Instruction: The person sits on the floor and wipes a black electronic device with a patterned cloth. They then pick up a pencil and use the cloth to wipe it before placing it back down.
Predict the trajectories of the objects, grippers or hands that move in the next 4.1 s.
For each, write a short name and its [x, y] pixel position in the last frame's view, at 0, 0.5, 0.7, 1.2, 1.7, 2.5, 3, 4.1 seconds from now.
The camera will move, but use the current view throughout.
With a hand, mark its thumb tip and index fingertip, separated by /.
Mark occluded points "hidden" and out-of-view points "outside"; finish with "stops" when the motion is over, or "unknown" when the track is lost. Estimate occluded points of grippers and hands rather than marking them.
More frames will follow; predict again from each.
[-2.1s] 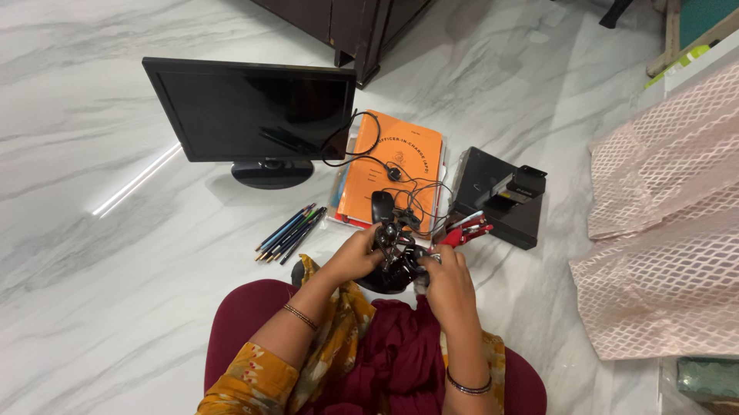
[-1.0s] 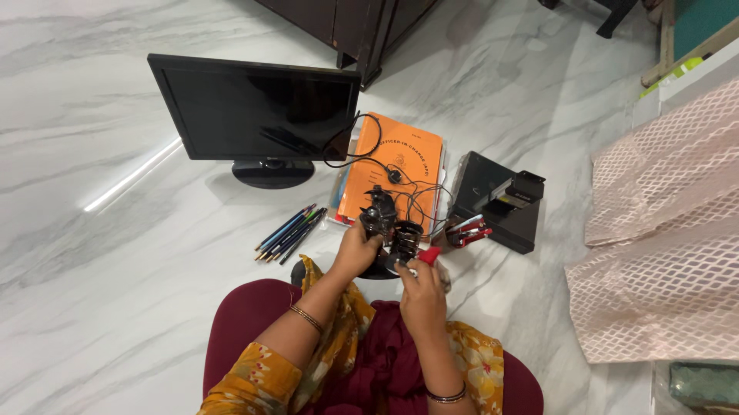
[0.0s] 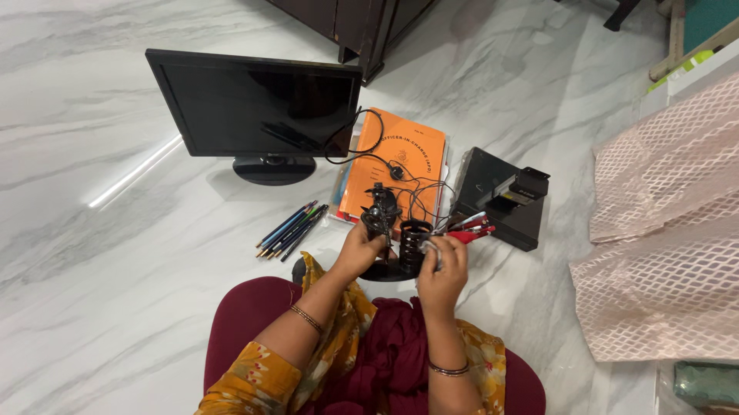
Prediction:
black metal figurine pen holder: [391, 239] [388, 223] [385, 217] [382, 217] [390, 221] [391, 225] stops
red, white and grey patterned cloth: [445, 242] [429, 255] [421, 259] [403, 260] [415, 251] [404, 253] [402, 253] [423, 264]
left hand: [384, 238]/[385, 225] [380, 230]/[381, 215] [378, 228]/[380, 214] [376, 223]/[379, 212] [383, 233]/[384, 216] [382, 238]/[387, 218] [382, 240]/[389, 218] [386, 230]/[390, 219]
right hand: [432, 249]/[434, 239] [397, 271]/[389, 254] [375, 274]/[375, 265] [374, 285]/[368, 265] [385, 273]/[385, 254] [379, 274]/[374, 264] [380, 279]/[373, 264] [398, 277]/[393, 261]

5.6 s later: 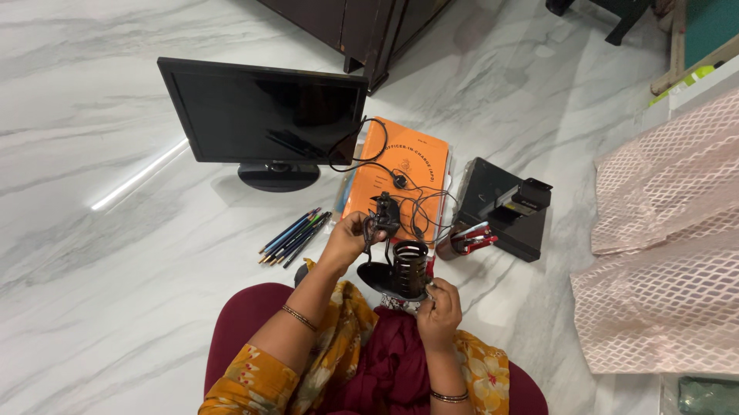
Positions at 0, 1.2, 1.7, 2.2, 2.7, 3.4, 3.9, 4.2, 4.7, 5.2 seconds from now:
black metal figurine pen holder: [391, 249] [385, 240] [383, 244] [381, 242] [377, 239] [378, 239] [377, 235] [379, 231] [377, 228] [372, 226]
red, white and grey patterned cloth: [406, 300] [415, 286] [387, 294] [382, 294] [384, 289] [380, 293] [379, 290] [382, 283] [419, 272] [402, 267]
left hand: [383, 234]/[375, 229] [381, 257]/[383, 203] [374, 258]/[386, 208] [369, 254]/[385, 206] [366, 244]/[381, 204] [365, 243]/[383, 206] [366, 239]/[378, 204] [362, 225]/[383, 219] [358, 221]/[385, 224] [350, 218]/[371, 221]
right hand: [433, 294]/[430, 287] [440, 274]/[443, 263] [405, 277]/[397, 270] [406, 274]/[399, 261] [403, 281]/[395, 268] [410, 277]/[398, 262] [399, 279]/[390, 266] [403, 276]/[403, 252] [379, 273]/[390, 246] [363, 283]/[358, 261]

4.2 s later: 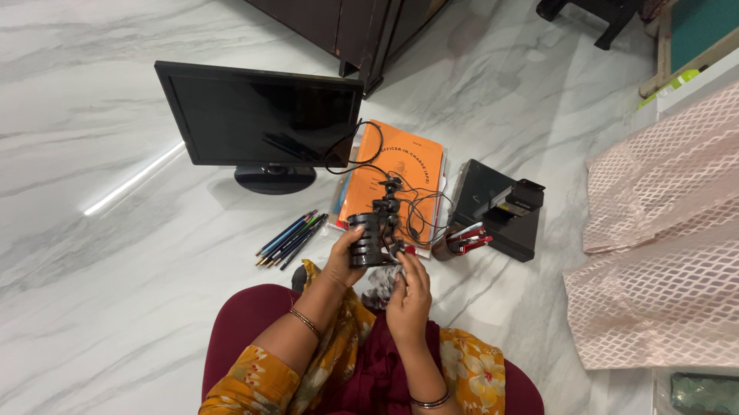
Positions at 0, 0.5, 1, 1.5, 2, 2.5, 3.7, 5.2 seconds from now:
red, white and grey patterned cloth: [380, 285] [416, 273] [400, 268] [413, 255] [405, 262] [381, 279] [393, 263] [408, 255]
left hand: [360, 227]/[381, 222] [356, 224]/[382, 226] [348, 221]/[369, 224] [341, 210]/[388, 224] [345, 216]/[371, 221] [336, 210]/[376, 211] [338, 212]/[370, 212] [341, 217]/[377, 223]
right hand: [401, 278]/[401, 254] [377, 275]/[388, 248] [361, 285]/[356, 263] [387, 277]/[392, 245] [372, 275]/[370, 246] [386, 285]/[391, 255] [370, 290]/[361, 263] [382, 270]/[382, 245]

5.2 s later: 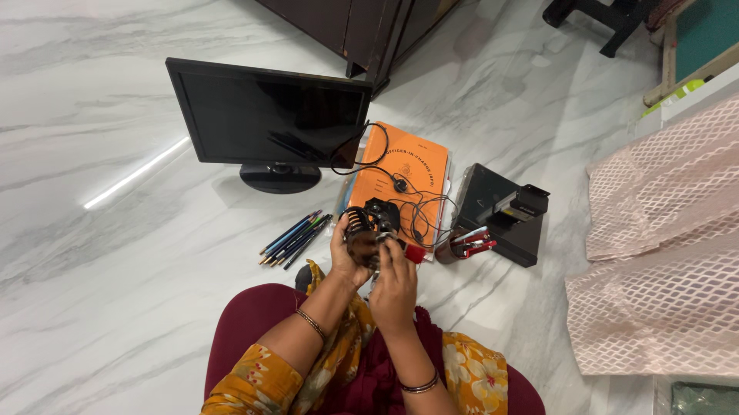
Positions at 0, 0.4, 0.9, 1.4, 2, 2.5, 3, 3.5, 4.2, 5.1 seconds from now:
black metal figurine pen holder: [371, 229] [369, 228] [367, 230] [370, 228] [366, 226] [380, 226] [387, 233] [388, 232] [392, 236] [411, 245]
red, white and grey patterned cloth: [410, 256] [404, 257] [386, 284] [395, 263] [375, 279] [386, 293] [388, 293] hidden hidden [393, 297]
left hand: [343, 217]/[379, 223] [344, 218]/[372, 223] [335, 211]/[378, 211] [341, 214]/[370, 212] [363, 224]/[340, 203] [373, 227]/[358, 200] [388, 239]/[369, 203] [384, 236]/[375, 205] [371, 245]/[376, 207] [388, 231]/[378, 209]
right hand: [384, 271]/[384, 245] [374, 269]/[373, 242] [396, 283]/[398, 253] [371, 283]/[367, 260] [388, 274]/[388, 252] [401, 277]/[388, 246] [415, 259]/[404, 230] [402, 256]/[397, 235] [393, 254]/[410, 230] [432, 268]/[431, 250]

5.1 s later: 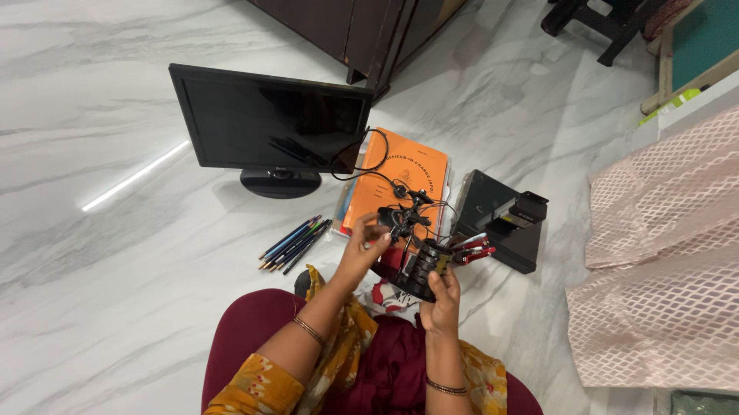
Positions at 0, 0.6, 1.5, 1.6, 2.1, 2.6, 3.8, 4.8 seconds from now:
black metal figurine pen holder: [411, 250] [409, 252] [396, 231] [396, 226] [398, 220] [394, 217] [397, 217] [407, 239]
red, white and grey patterned cloth: [393, 300] [393, 300] [456, 274] [454, 269] [401, 251] [376, 288] [402, 272] [415, 286]
left hand: [388, 236]/[379, 214] [393, 253]/[400, 249] [390, 245]/[394, 247] [389, 242]/[390, 246] [382, 233]/[388, 230] [383, 233]/[387, 233] [388, 235]/[394, 234] [387, 249]/[396, 242]
right hand: [432, 273]/[431, 255] [440, 277]/[433, 257] [408, 239]/[408, 219] [404, 233]/[407, 211] [408, 254]/[402, 236] [401, 246]/[393, 216] [441, 242]/[449, 231] [447, 244]/[449, 242]

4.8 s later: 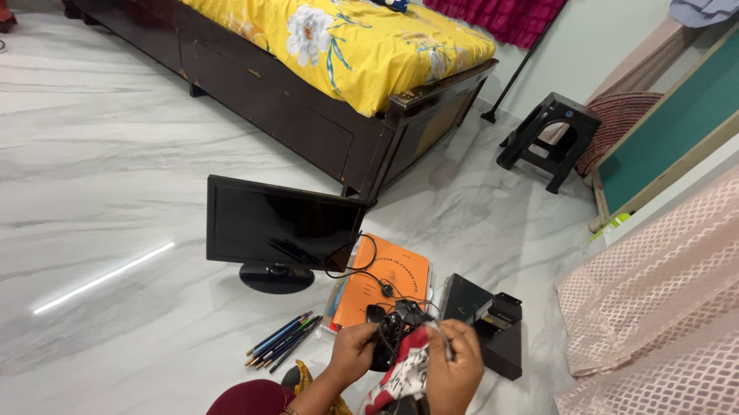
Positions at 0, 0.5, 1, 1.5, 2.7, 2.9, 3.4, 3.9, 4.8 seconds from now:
red, white and grey patterned cloth: [403, 372] [395, 378] [390, 375] [404, 373] [384, 380] [384, 380] [385, 383] stops
left hand: [375, 339]/[383, 331] [374, 340]/[385, 328] [371, 341]/[382, 336] [374, 345]/[380, 344] [379, 339]/[382, 340] [380, 339]/[384, 340] [381, 343]/[384, 342] [380, 347]/[384, 346] [380, 345]/[381, 350]
right hand: [430, 330]/[431, 328] [397, 322]/[404, 302] [409, 326]/[417, 318] [430, 305]/[421, 303] [394, 308]/[398, 294] [400, 308]/[397, 296] [409, 311]/[408, 301] [419, 320]/[411, 302] [415, 318]/[421, 308]

